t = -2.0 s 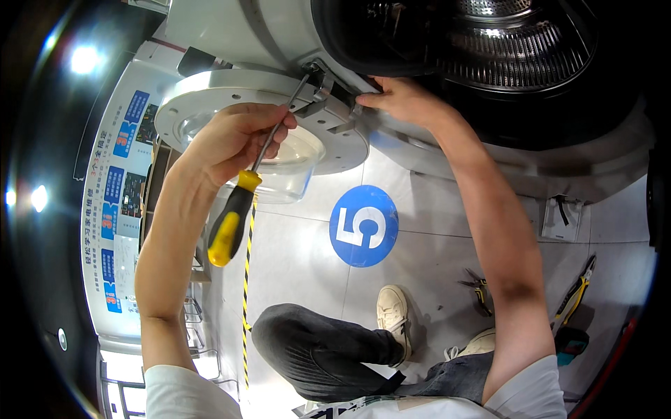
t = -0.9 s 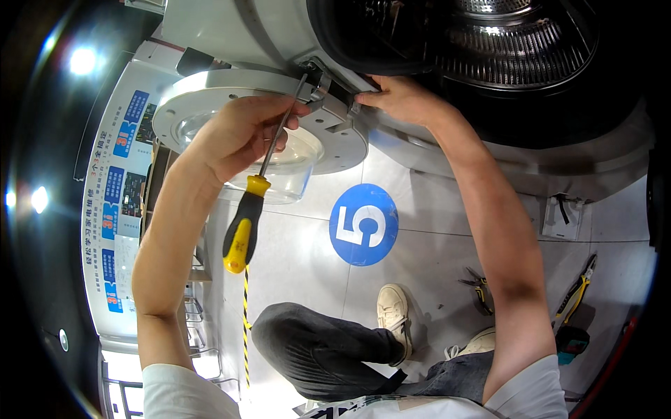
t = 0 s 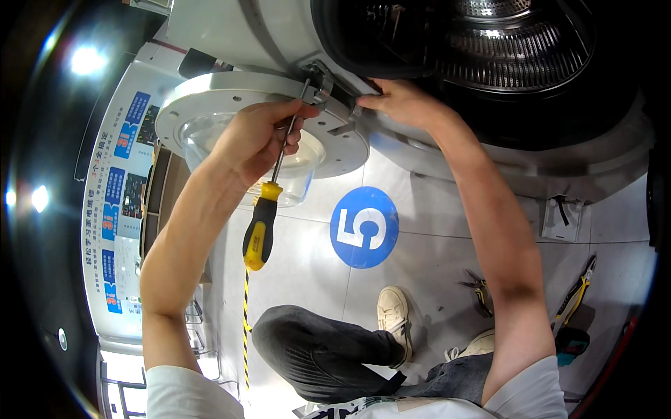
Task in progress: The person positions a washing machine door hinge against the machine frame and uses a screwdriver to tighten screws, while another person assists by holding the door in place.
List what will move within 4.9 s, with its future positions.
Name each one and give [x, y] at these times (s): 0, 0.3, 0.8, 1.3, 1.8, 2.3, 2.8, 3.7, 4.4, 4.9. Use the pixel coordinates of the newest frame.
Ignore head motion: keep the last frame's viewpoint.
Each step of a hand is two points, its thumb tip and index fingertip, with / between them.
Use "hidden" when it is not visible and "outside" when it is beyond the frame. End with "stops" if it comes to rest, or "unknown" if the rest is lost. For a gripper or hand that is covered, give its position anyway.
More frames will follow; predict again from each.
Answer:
yellow and black screwdriver: [270, 191] [260, 192] [272, 199] [266, 196] [283, 200] [272, 199] [273, 196] [270, 196] [277, 194] [267, 191]
left hand: [298, 98]/[311, 111] [298, 99]/[305, 112] [302, 99]/[309, 115] [296, 98]/[313, 114] [311, 102]/[311, 120] [301, 106]/[304, 113] [308, 107]/[297, 113] [296, 110]/[305, 116] [309, 104]/[308, 112] [296, 99]/[304, 106]
right hand: [355, 103]/[352, 84] [344, 96]/[350, 82] [335, 93]/[353, 99] [340, 93]/[353, 101] [339, 93]/[347, 98] [338, 95]/[341, 92] [338, 93]/[344, 91] [337, 91]/[344, 93] [342, 95]/[351, 95] [341, 94]/[343, 89]

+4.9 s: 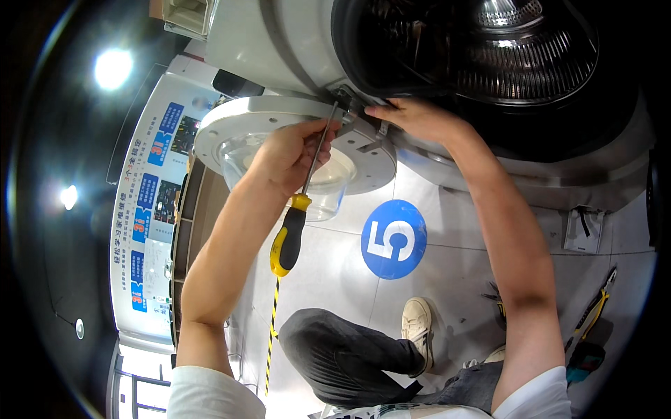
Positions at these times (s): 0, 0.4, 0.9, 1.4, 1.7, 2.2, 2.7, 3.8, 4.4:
yellow and black screwdriver: [301, 201] [313, 206] [321, 206] [328, 208] [332, 212] [327, 215] [326, 219] [329, 232] [295, 214]
left hand: [326, 118]/[334, 125] [330, 124]/[336, 127] [335, 123]/[340, 128] [340, 122]/[344, 130] [346, 123]/[350, 133] [343, 126]/[345, 134] [340, 129]/[342, 137] [289, 247]/[337, 253] [262, 253]/[273, 249]
right hand: [367, 112]/[371, 107] [368, 113]/[368, 103] [368, 111]/[369, 104] [376, 109]/[389, 117] [383, 112]/[398, 119] [373, 113]/[382, 114] [342, 122]/[369, 110] [346, 120]/[370, 124] [352, 120]/[375, 108]

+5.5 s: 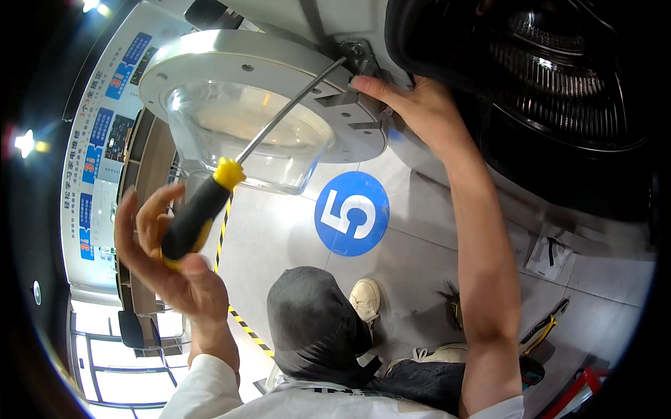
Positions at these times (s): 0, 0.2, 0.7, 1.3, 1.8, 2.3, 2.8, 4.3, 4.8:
yellow and black screwdriver: [229, 173] [235, 179] [237, 179] [231, 176] [247, 191] [239, 183] [254, 190] [247, 184] [247, 181]
left hand: [196, 254]/[134, 203] [201, 256]/[137, 210] [179, 238]/[179, 181] [183, 223]/[196, 192] [222, 250]/[204, 204] [208, 245]/[169, 197] [230, 277]/[211, 222] [236, 240]/[203, 217] [240, 229]/[216, 202]
right hand: [354, 91]/[380, 65] [354, 88]/[376, 63] [375, 74]/[384, 89] [375, 82]/[379, 103] [374, 82]/[376, 99] [375, 79]/[372, 92] [375, 79]/[373, 91] [381, 74]/[377, 85] [383, 76]/[379, 83]

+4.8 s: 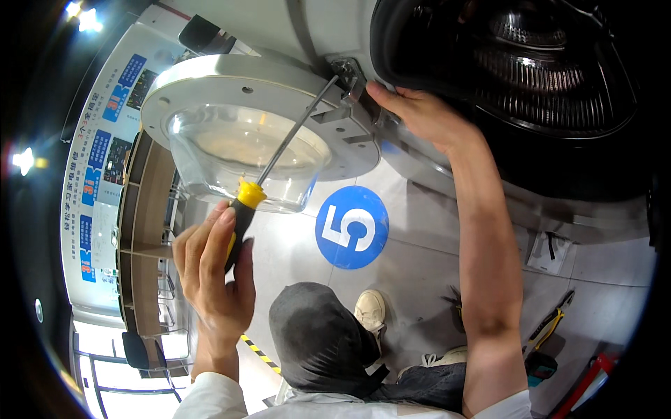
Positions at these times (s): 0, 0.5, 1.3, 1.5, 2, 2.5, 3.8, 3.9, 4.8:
yellow and black screwdriver: [251, 194] [257, 202] [270, 206] [274, 209] [266, 202] [265, 204] [253, 200] stops
left hand: [245, 241]/[223, 213] [245, 230]/[235, 203] [277, 199]/[284, 229] [287, 200]/[280, 220] [276, 165]/[277, 217] [276, 165]/[277, 217] [272, 160]/[264, 216] [272, 161]/[266, 215] [277, 163]/[272, 216]
right hand: [372, 90]/[368, 97] [364, 94]/[366, 104] [364, 92]/[358, 100] [363, 92]/[357, 99] [360, 94]/[357, 100] [358, 99]/[369, 113] [360, 107]/[370, 114] [362, 109]/[369, 112] [367, 125]/[370, 108]

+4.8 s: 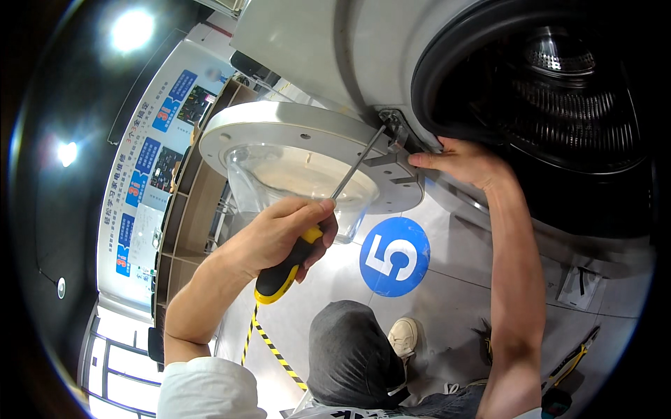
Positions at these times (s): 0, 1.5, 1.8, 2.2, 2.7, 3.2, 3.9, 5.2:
left hand: [333, 199]/[325, 244] [334, 203]/[323, 242] [335, 199]/[323, 240] [333, 198]/[322, 241] [329, 197]/[321, 241] [330, 195]/[322, 239] [328, 194]/[321, 238] [327, 190]/[316, 233]
right hand: [414, 163]/[417, 146] [406, 164]/[411, 148] [404, 159]/[412, 146] [405, 141]/[406, 141] [402, 144]/[407, 141] [412, 161]/[415, 147] [413, 152]/[412, 143] [418, 152]/[426, 144]

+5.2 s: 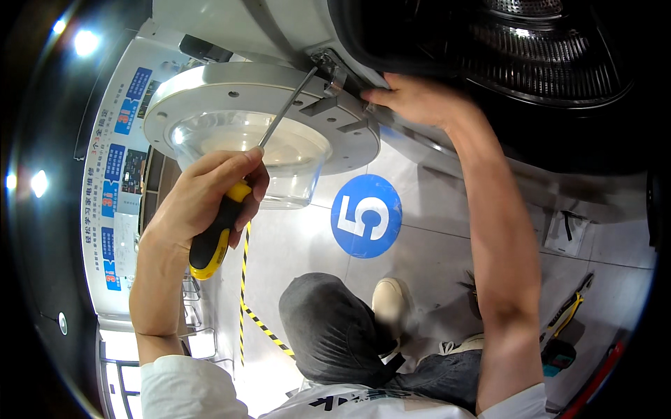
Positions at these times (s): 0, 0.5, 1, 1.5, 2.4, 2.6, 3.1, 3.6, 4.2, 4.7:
right hand: [367, 97]/[377, 90] [374, 93]/[399, 91] [379, 96]/[389, 67] [379, 95]/[397, 76] [350, 92]/[358, 85] [351, 89]/[354, 89] [370, 94]/[370, 77] [357, 106]/[365, 93] [368, 112]/[376, 90] [346, 98]/[355, 94]

